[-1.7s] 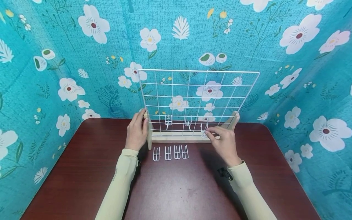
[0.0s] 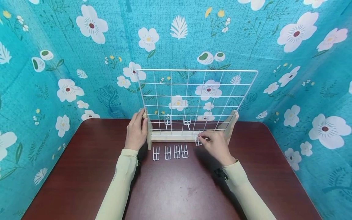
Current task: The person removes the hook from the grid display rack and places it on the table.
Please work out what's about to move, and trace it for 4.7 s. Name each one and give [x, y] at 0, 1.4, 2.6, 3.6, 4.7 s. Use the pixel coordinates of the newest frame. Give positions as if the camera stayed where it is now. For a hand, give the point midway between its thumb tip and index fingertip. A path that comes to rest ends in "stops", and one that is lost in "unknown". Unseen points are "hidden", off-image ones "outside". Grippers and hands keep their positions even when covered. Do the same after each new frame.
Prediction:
white wire hook: [198, 140] [194, 148] [192, 150] stops
right hand: [202, 136] [196, 146] [195, 147] [195, 146] [197, 142]

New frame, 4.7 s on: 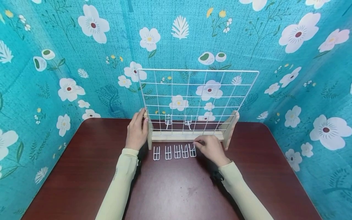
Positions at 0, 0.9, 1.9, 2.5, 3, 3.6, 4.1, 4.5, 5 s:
right hand: [197, 142] [199, 133] [196, 132] [195, 131] [193, 130] [192, 128] stops

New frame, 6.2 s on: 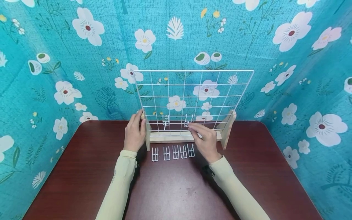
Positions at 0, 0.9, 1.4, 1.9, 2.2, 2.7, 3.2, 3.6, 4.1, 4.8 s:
white wire hook: [188, 121] [190, 125] [191, 127] [192, 129] [193, 130] [195, 132] [197, 136] [197, 138] [198, 139] [198, 144]
right hand: [192, 127] [193, 130] [194, 131] [195, 132] [196, 132] [198, 133] [201, 135] [201, 136] [202, 137] [201, 142]

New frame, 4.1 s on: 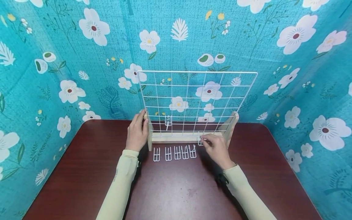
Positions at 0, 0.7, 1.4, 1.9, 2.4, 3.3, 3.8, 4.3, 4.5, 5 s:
white wire hook: [200, 141] [200, 145] [200, 149] stops
right hand: [204, 139] [203, 143] [202, 146] [203, 146] [203, 146] [203, 146] [204, 144] [205, 140] [204, 139] [200, 138]

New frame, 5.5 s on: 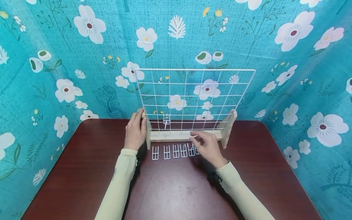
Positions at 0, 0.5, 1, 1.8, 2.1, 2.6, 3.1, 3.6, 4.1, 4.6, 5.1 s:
right hand: [193, 136] [189, 135] [185, 134] [176, 130] [173, 128] [169, 126] stops

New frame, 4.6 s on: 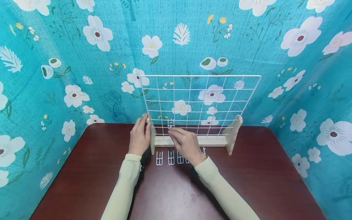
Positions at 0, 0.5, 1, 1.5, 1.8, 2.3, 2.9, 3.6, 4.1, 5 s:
white wire hook: [171, 125] [171, 125] [171, 124] [171, 123] [170, 124] [172, 126] [176, 128] [179, 129] [180, 130] [184, 129]
right hand: [171, 134] [172, 133] [171, 132] [172, 131] [171, 131] [174, 133] [177, 135] [179, 136] [181, 136] [186, 135]

